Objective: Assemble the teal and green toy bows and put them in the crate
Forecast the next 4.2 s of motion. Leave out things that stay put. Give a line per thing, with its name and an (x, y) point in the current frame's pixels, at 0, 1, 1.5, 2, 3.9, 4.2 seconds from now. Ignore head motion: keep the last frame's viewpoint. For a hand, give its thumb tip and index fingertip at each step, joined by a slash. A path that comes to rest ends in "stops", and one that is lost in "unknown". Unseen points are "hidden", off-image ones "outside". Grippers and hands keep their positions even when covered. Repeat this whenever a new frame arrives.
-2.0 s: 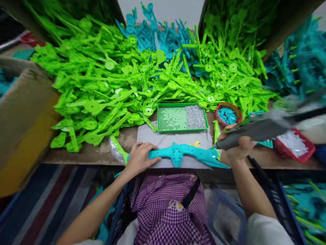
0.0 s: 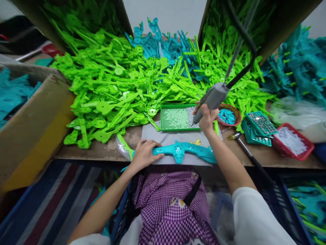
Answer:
teal and green toy bow: (178, 151) (177, 150) (176, 151) (177, 149) (185, 148) (185, 148)
grey electric screwdriver: (211, 101) (253, 141) (254, 147) hidden (141, 112) (144, 113)
left hand: (163, 155)/(161, 148) (163, 154)/(161, 147) (164, 153)/(160, 147) (167, 156)/(163, 145) (167, 132)/(162, 130) (166, 133)/(162, 131)
right hand: (202, 105)/(195, 107) (237, 144)/(228, 147) (232, 151)/(228, 151) unknown

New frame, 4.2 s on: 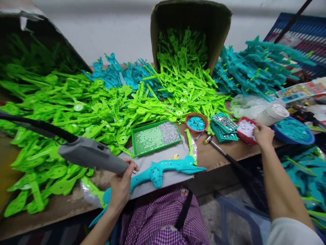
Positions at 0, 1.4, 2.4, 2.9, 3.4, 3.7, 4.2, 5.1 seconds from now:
teal and green toy bow: (156, 173) (154, 175) (155, 179) (142, 193) (140, 186) (141, 164) (141, 164) (127, 169)
grey electric screwdriver: (94, 156) (75, 112) stops
left hand: (132, 164)/(130, 162) (92, 194)/(76, 190) (84, 223)/(91, 212) (48, 239)/(65, 223) (35, 236)/(41, 228) (169, 199)/(162, 177) (187, 167)/(185, 159) (178, 179)/(179, 171)
right hand: (255, 129)/(255, 128) (173, 165)/(175, 167) (117, 210)/(119, 224) (176, 171)/(181, 160) (205, 140)/(209, 145) (199, 135)/(203, 138) (203, 130)/(207, 133) (196, 146)/(194, 144)

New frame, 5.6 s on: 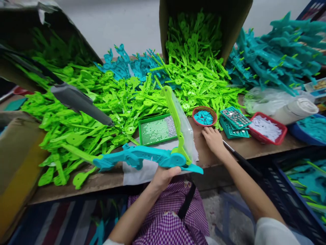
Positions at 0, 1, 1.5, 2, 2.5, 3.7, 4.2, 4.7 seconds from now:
small metal screwdriver: hidden (200, 158) (200, 162) (201, 162) (196, 159) (197, 142) hidden hidden
left hand: (180, 168)/(178, 160) (175, 162)/(180, 149) (174, 163)/(179, 151) (174, 169)/(182, 159) (174, 170)/(179, 159) (179, 168)/(177, 162) (178, 169)/(175, 161) (179, 158)/(177, 147)
right hand: (205, 134)/(201, 133) (206, 161)/(210, 159) (207, 164)/(209, 163) (198, 166)/(192, 162) (194, 163)/(186, 161) (202, 144)/(203, 140) (197, 142)/(193, 140) (199, 144)/(200, 143)

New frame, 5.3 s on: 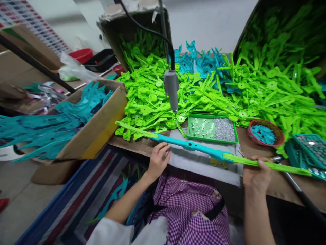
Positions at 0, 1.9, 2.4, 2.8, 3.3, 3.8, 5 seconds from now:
teal and green toy bow: (191, 145) (196, 151) (191, 152) (194, 153) (196, 155) (194, 159) (192, 158)
left hand: (170, 155)/(172, 148) (148, 145)/(154, 141) (149, 146)/(155, 142) (143, 150)/(132, 143) (148, 147)/(142, 143) (145, 155)/(139, 152) (147, 164)/(141, 157)

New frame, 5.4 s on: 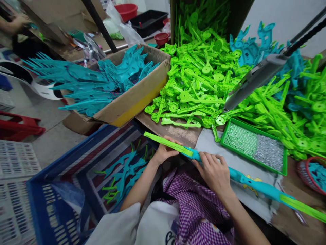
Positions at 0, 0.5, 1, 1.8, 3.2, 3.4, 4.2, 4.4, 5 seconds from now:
teal and green toy bow: (237, 176) (244, 166) (239, 167) (236, 165) (237, 159) stops
left hand: (179, 153)/(172, 143) (179, 155)/(182, 148) (178, 149)/(177, 142) stops
right hand: (196, 160)/(199, 154) (198, 156)/(202, 150) (256, 179)/(257, 168) (246, 172)/(252, 163) (271, 172)/(270, 174) (271, 175)/(269, 179) (267, 173)/(266, 178) (267, 173)/(266, 177) (268, 155)/(263, 156)

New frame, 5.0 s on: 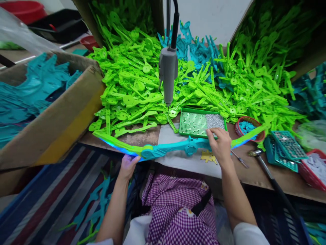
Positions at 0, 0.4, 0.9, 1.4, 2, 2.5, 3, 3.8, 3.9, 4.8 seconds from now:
teal and green toy bow: (190, 146) (190, 146) (190, 145) (190, 148) (193, 153) (193, 151) (198, 153) (189, 159) (188, 160) (197, 154)
black-handled hammer: (272, 180) (272, 180) (272, 180) (272, 180) (272, 180) (267, 167) (278, 175) (161, 156) stops
left hand: (141, 155)/(139, 149) (141, 156)/(141, 151) (141, 156)/(141, 151) (141, 158)/(140, 150) (132, 158)/(125, 145) (127, 162)/(126, 157) (135, 160)/(135, 161) (132, 164)/(131, 159) (130, 169)/(128, 158) (132, 159)/(130, 154)
right hand: (207, 132)/(206, 134) (216, 154)/(216, 156) (220, 153)/(223, 148) (197, 148)/(197, 142) (201, 163)/(199, 158) (270, 163)/(272, 162) (268, 180)/(262, 168) (161, 157)/(164, 160) (166, 159)/(168, 164) (162, 159)/(164, 159)

